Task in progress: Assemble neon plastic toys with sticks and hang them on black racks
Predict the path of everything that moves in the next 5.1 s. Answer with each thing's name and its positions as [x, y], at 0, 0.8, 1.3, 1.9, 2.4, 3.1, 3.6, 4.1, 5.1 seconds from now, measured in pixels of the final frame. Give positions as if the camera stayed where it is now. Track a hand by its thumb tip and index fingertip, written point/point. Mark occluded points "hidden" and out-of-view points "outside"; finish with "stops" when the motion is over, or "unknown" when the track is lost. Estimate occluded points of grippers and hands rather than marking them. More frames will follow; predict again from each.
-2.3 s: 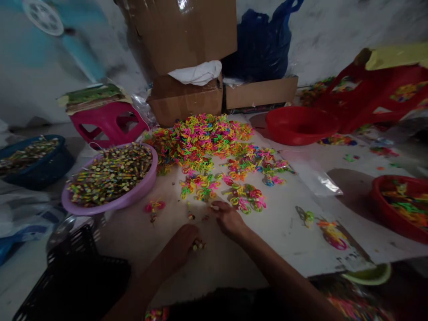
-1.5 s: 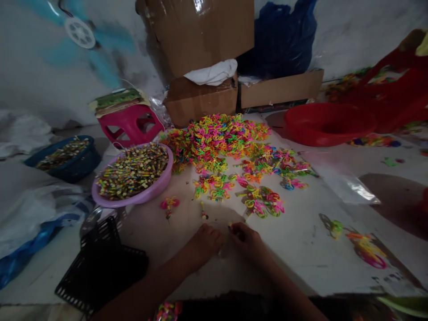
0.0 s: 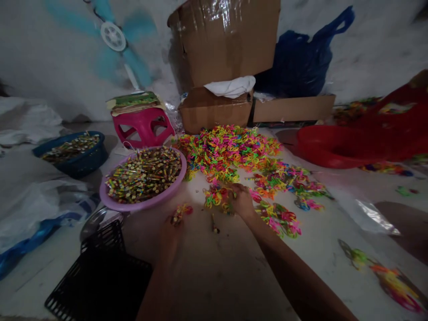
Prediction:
first bunch of striped sticks: [177, 218] [213, 248] [218, 260] [236, 253] [243, 260] [245, 264] [228, 256] [234, 256] [218, 237]
orange plastic toy with red wheel: [227, 194] [251, 258] [244, 255] [255, 256] [263, 250] [260, 253] hidden hidden hidden
left hand: [185, 218]/[183, 218] [214, 254]/[218, 244] [229, 255]/[230, 255] [255, 254]/[250, 248] [262, 264]/[253, 254] [264, 271]/[255, 261] [242, 257]/[237, 257] [252, 257]/[244, 250] [230, 239]/[228, 242]
right hand: [229, 191]/[226, 185] [263, 259]/[255, 244] [244, 251]/[246, 248] [254, 258]/[251, 250] [271, 250]/[272, 259] [270, 240]/[268, 252] [256, 247]/[259, 246] [263, 251]/[259, 261] [255, 208]/[254, 201]

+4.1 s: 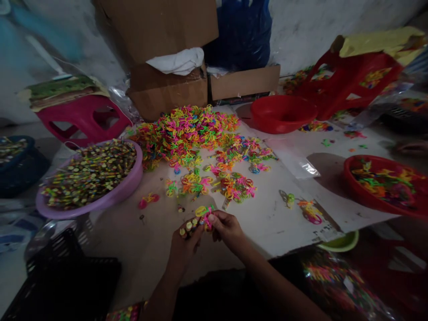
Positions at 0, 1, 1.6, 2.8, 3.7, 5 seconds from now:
first bunch of striped sticks: [190, 227] [179, 216] [196, 212] [195, 229] [179, 223] [198, 224]
pink and lime plastic toy: hidden [208, 184] [226, 203] [212, 218] [223, 183] hidden
left hand: [203, 224]/[202, 220] [189, 215]/[191, 218] [200, 210]/[202, 205] [208, 227]/[207, 224] [191, 218]/[190, 217] [202, 221]/[201, 215]
right hand: [208, 216]/[209, 225] [210, 182]/[211, 177] [222, 196]/[224, 205] [215, 212]/[219, 223] [220, 187]/[218, 183] [220, 194]/[217, 190]

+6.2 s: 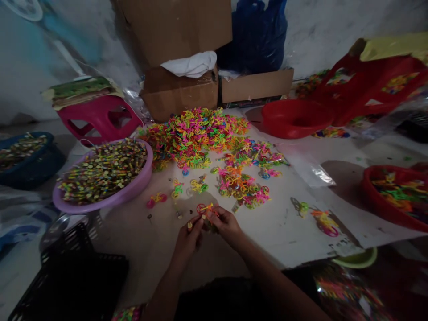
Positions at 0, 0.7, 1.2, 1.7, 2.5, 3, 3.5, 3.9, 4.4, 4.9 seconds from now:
first bunch of striped sticks: [194, 224] [177, 219] [178, 213] [183, 216] [192, 222] [198, 227] [201, 236] [174, 219] [193, 217] [200, 217]
orange and green plastic toy: [208, 214] [217, 214] hidden hidden hidden hidden hidden hidden hidden hidden
green plastic toy: [177, 190] [177, 190] [177, 190] [182, 201] [211, 216] [213, 220] [210, 223] [227, 198] hidden hidden
pink and yellow plastic toy: [156, 200] [156, 200] [156, 200] [156, 200] [156, 200] [156, 200] [156, 200] [156, 200] [204, 214] [208, 216]
left hand: [204, 219]/[206, 215] [183, 216]/[186, 207] [183, 213]/[185, 218] unknown
right hand: [210, 211]/[210, 217] [229, 197]/[231, 196] [211, 190]/[202, 184] [182, 207]/[179, 207] [212, 208]/[215, 216] [213, 214]/[218, 223] [212, 220]/[218, 229] [227, 194]/[225, 192] [200, 217]/[201, 212] [212, 211]/[213, 205]

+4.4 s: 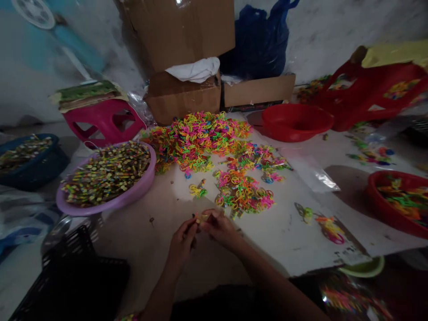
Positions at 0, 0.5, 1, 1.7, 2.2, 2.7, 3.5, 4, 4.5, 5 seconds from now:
first bunch of striped sticks: [196, 222] [203, 222] [206, 229] hidden hidden hidden hidden hidden hidden hidden
pink and yellow plastic toy: [207, 218] [213, 221] [212, 223] [215, 225] hidden hidden hidden hidden hidden hidden
yellow and green plastic toy: [198, 190] [198, 190] [198, 190] [198, 190] [223, 194] hidden hidden hidden hidden hidden
lime yellow plastic toy: hidden hidden hidden hidden hidden hidden hidden hidden [223, 229] [217, 244]
red and orange plastic toy: hidden hidden hidden hidden hidden hidden [205, 186] [214, 189] [206, 215] [206, 215]
left hand: [196, 224]/[197, 220] [203, 221]/[208, 228] [207, 223]/[208, 235] [216, 228]/[217, 243] [223, 206]/[222, 197] [194, 213]/[195, 209] [191, 192]/[191, 191] [219, 195]/[218, 186] [193, 236]/[192, 227] [210, 234]/[209, 229]
right hand: [203, 221]/[204, 217] [216, 216]/[216, 209] [216, 221]/[211, 214] [223, 216]/[214, 206] [240, 193]/[235, 187] [192, 170]/[196, 160] [215, 217]/[211, 210] [216, 251]/[205, 243] [239, 224]/[229, 217] [222, 243]/[217, 239]

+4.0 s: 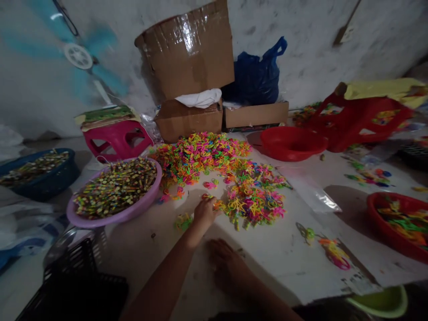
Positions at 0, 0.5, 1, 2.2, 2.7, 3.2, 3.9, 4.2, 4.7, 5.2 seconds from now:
second bunch of striped sticks: hidden hidden hidden hidden hidden [106, 203] [208, 246] [199, 252] [183, 252] [181, 255]
lime yellow plastic toy: hidden [223, 248] [217, 264] [232, 249] [233, 219] hidden hidden hidden hidden hidden
red and orange plastic toy: [215, 204] [207, 231] [207, 231] [207, 231] [207, 231] [207, 231] [207, 231] [207, 231] [207, 231] [213, 230]
left hand: [221, 211]/[220, 201] [194, 252]/[193, 243] [210, 250]/[210, 246] [232, 258]/[237, 264] [105, 182]/[103, 180] [117, 188]/[113, 183] [217, 237]/[218, 243] [206, 239]/[205, 243] [201, 248]/[199, 250] [196, 257]/[192, 255]
right hand: [216, 271]/[206, 261] [239, 241]/[230, 234] [222, 261]/[217, 257] [227, 243]/[235, 256] [247, 232]/[243, 222] [245, 226]/[242, 217] [226, 249]/[217, 242] [232, 246]/[229, 246] [206, 258]/[200, 255] [215, 234]/[210, 230]

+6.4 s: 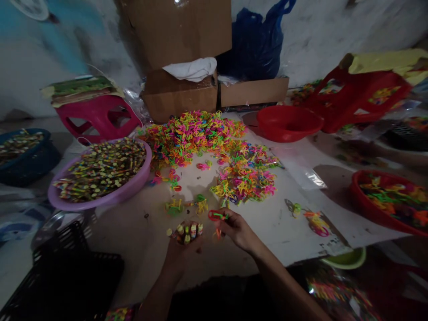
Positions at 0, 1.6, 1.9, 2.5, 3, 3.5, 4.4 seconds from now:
second bunch of striped sticks: [186, 232] [149, 229] [147, 231] [174, 228] [171, 226] [170, 233] [181, 228]
green and yellow plastic toy: [175, 205] [175, 205] [175, 207] [213, 216] [204, 223] [194, 233] [211, 225]
left hand: [205, 237]/[198, 230] [160, 222]/[157, 221] [162, 226]/[158, 223] [192, 228]/[186, 227] [188, 221]/[183, 221] [185, 223]/[184, 225] [195, 228]/[191, 224]
right hand: [214, 222]/[215, 222] [193, 210]/[186, 202] [188, 203]/[179, 193] [213, 218]/[212, 219] [202, 222]/[206, 230] [193, 238]/[194, 239] [210, 222]/[207, 221]

